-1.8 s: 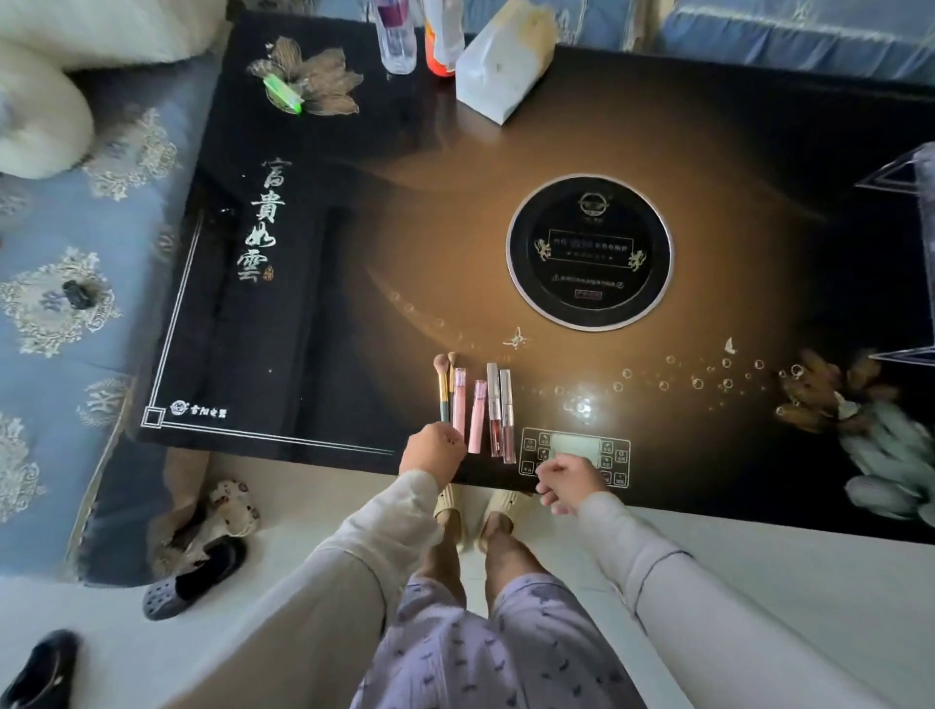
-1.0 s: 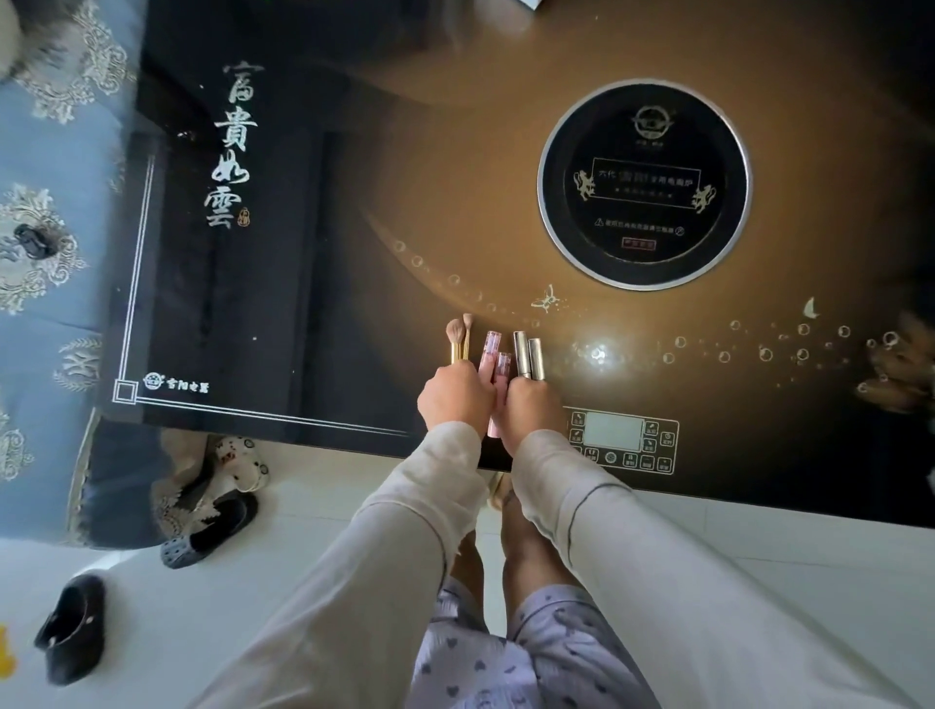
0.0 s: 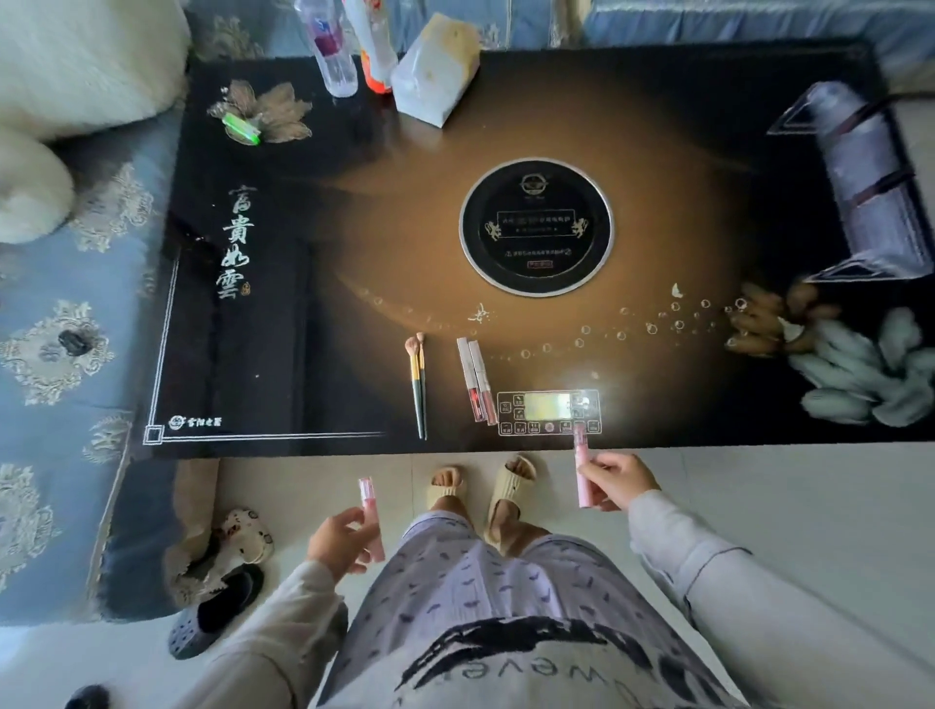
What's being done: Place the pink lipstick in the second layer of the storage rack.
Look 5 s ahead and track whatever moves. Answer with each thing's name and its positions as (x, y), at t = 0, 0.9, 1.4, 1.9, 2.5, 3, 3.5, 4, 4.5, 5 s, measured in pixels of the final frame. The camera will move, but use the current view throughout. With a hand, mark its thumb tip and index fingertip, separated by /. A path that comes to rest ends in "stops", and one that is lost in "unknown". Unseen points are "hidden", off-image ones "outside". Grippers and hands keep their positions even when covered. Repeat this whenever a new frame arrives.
pink lipstick tube: (371, 519) (570, 507) (641, 560) (805, 587) outside outside outside outside outside outside
pink lipstick tube: (583, 466) outside outside outside outside outside outside outside outside outside
left hand: (373, 526)/(372, 531) (557, 513)/(553, 502) (630, 564)/(616, 549) (798, 590)/(778, 570) outside outside outside outside outside outside
right hand: (578, 468)/(582, 479) outside outside outside outside outside outside outside outside outside

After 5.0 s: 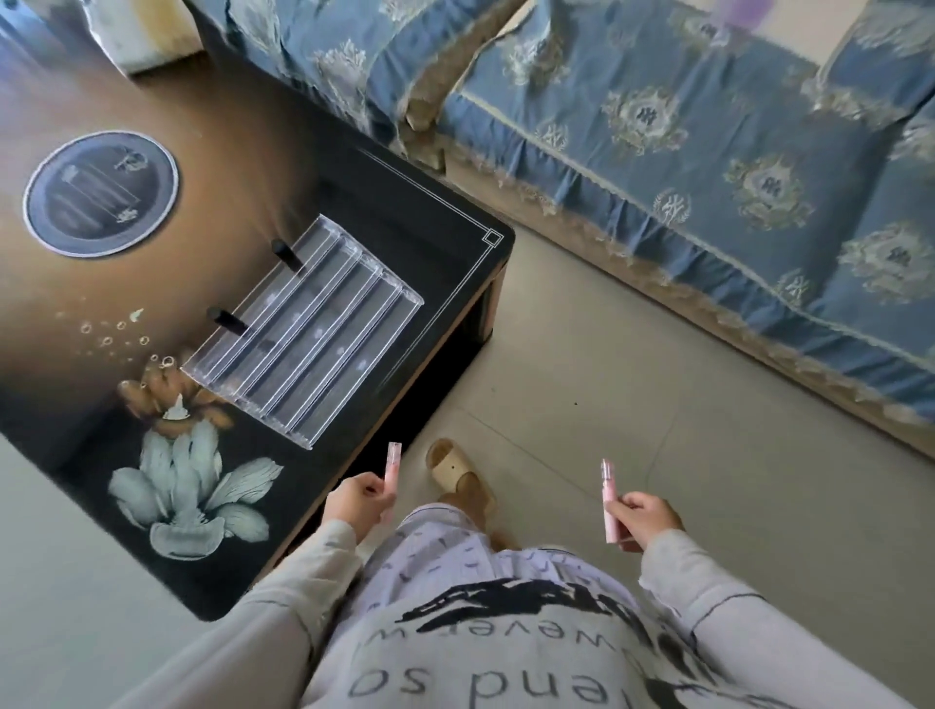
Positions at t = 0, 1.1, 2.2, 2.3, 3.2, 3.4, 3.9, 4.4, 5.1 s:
pink lipstick tube: (390, 478) (360, 414) (222, 347) (225, 345) (249, 343) (248, 339) stops
pink lipstick tube: (609, 501) (464, 276) (298, 251) (301, 258) (308, 265) stops
left hand: (390, 492)/(391, 499) (374, 421)/(373, 419) (234, 346)/(232, 339) (236, 344)/(237, 341) (240, 335)/(247, 341) (247, 336)/(248, 339) (250, 338)/(249, 339) (292, 425)/(290, 419) (339, 506)/(346, 498)
right hand: (606, 508)/(612, 519) (468, 282)/(470, 277) (303, 264)/(298, 267) (305, 268)/(301, 270) (309, 271)/(306, 273) (307, 270)/(306, 272) (308, 273)/(305, 267) (414, 303)/(410, 304) (478, 312)/(478, 317)

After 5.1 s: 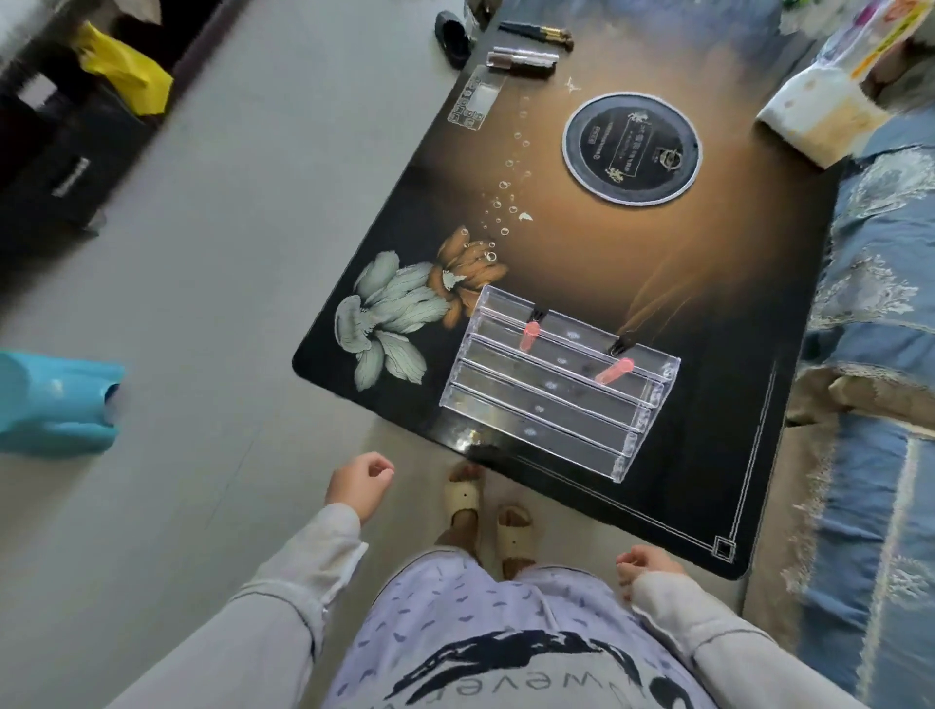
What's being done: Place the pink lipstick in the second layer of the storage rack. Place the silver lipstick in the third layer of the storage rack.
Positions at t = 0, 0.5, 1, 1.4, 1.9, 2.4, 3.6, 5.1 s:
left hand: (386, 474)/(394, 475) outside outside (57, 659)/(48, 664) (44, 555)/(34, 550) outside (171, 77)/(171, 72) outside
right hand: (619, 570)/(613, 573) (513, 539)/(508, 550) (404, 522)/(395, 539) (345, 497)/(330, 508) (210, 381)/(190, 386) (200, 295)/(186, 293) (328, 85)/(319, 77) (441, 50)/(440, 27)

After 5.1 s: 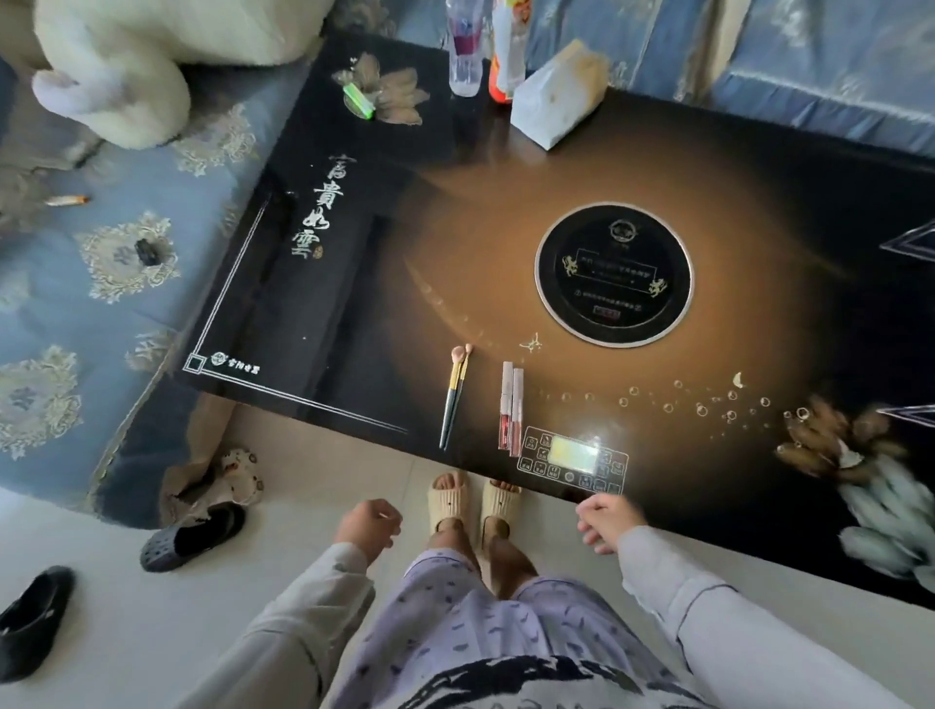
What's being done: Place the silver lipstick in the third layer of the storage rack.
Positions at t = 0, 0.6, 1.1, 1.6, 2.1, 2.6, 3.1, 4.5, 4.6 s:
silver-capped lipstick tube: (505, 405) (505, 405) (505, 406) (469, 439) (386, 466) (552, 530) (650, 628) outside outside
silver-capped lipstick tube: (517, 411) (517, 411) (517, 413) (550, 454) (609, 611) outside outside outside outside
left hand: (388, 521)/(401, 528) (485, 408)/(486, 405) (507, 407)/(509, 414) (474, 440)/(472, 441) (384, 473)/(382, 475) (547, 533)/(548, 543) (660, 641)/(651, 616) outside outside
right hand: (586, 514)/(578, 521) (534, 420)/(529, 415) (515, 409)/(520, 411) (545, 459)/(544, 449) (603, 611)/(606, 601) outside outside outside outside

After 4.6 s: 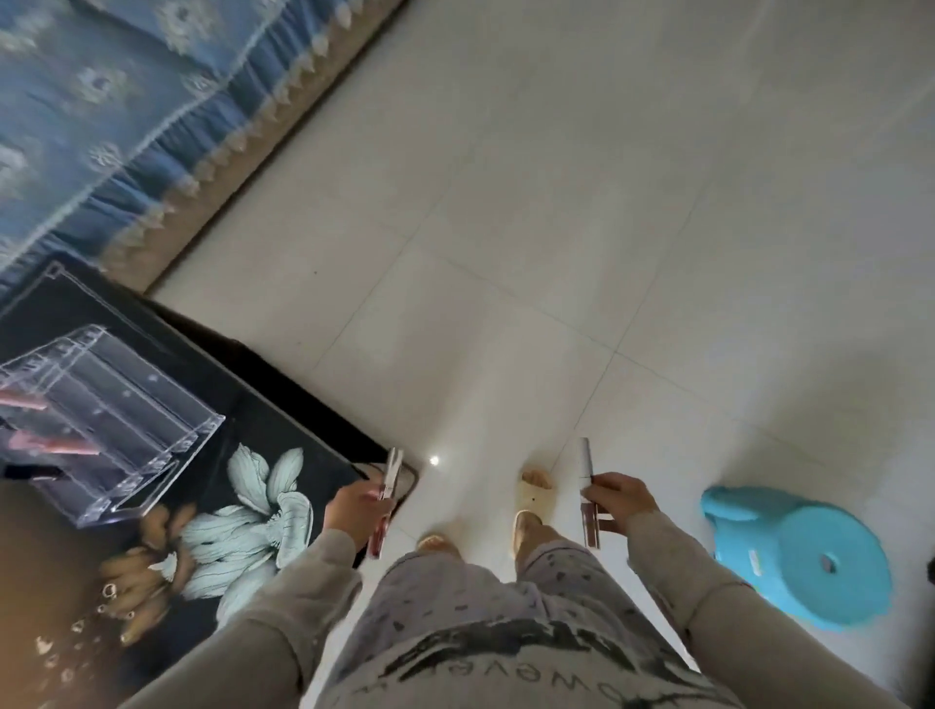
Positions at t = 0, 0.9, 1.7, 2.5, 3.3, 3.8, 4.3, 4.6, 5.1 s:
silver-capped lipstick tube: (384, 501) (306, 326) (301, 349) (167, 358) (161, 348) (81, 390) (32, 425) (41, 426) (52, 420)
silver-capped lipstick tube: (587, 493) (488, 266) (292, 177) (167, 203) (34, 268) outside outside outside outside
left hand: (388, 503)/(385, 501) (309, 329)/(309, 329) (312, 351)/(308, 348) (169, 352)/(172, 366) (162, 344)/(169, 356) (93, 379)/(91, 398) (46, 410)/(35, 426) (47, 417)/(45, 435) (57, 416)/(57, 431)
right hand: (582, 494)/(579, 487) (488, 272)/(482, 271) (298, 188)/(289, 188) (179, 210)/(172, 211) (50, 270)/(45, 278) (6, 322)/outside outside outside (3, 376)/(2, 381)

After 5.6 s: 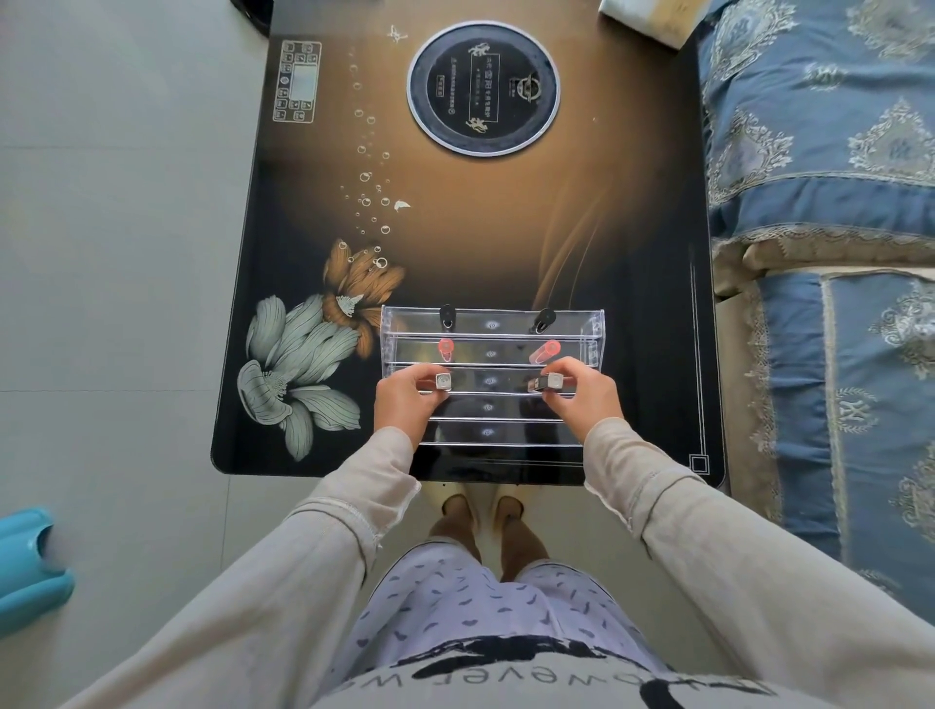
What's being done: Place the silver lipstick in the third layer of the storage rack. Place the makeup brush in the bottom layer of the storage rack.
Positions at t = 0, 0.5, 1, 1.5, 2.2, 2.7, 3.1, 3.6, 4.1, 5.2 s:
left hand: (445, 388)/(445, 372) (434, 409)/(420, 373) (352, 542)/(360, 539) (340, 576)/(353, 571) outside outside outside outside outside outside
right hand: (542, 388)/(542, 378) (557, 409)/(560, 381) (593, 553)/(585, 544) (604, 533)/(598, 542) (440, 588)/(439, 612) (359, 608)/(351, 621) (238, 554)/(229, 572) (44, 444)/(51, 453) (76, 381)/(70, 381) (128, 95)/(124, 95)

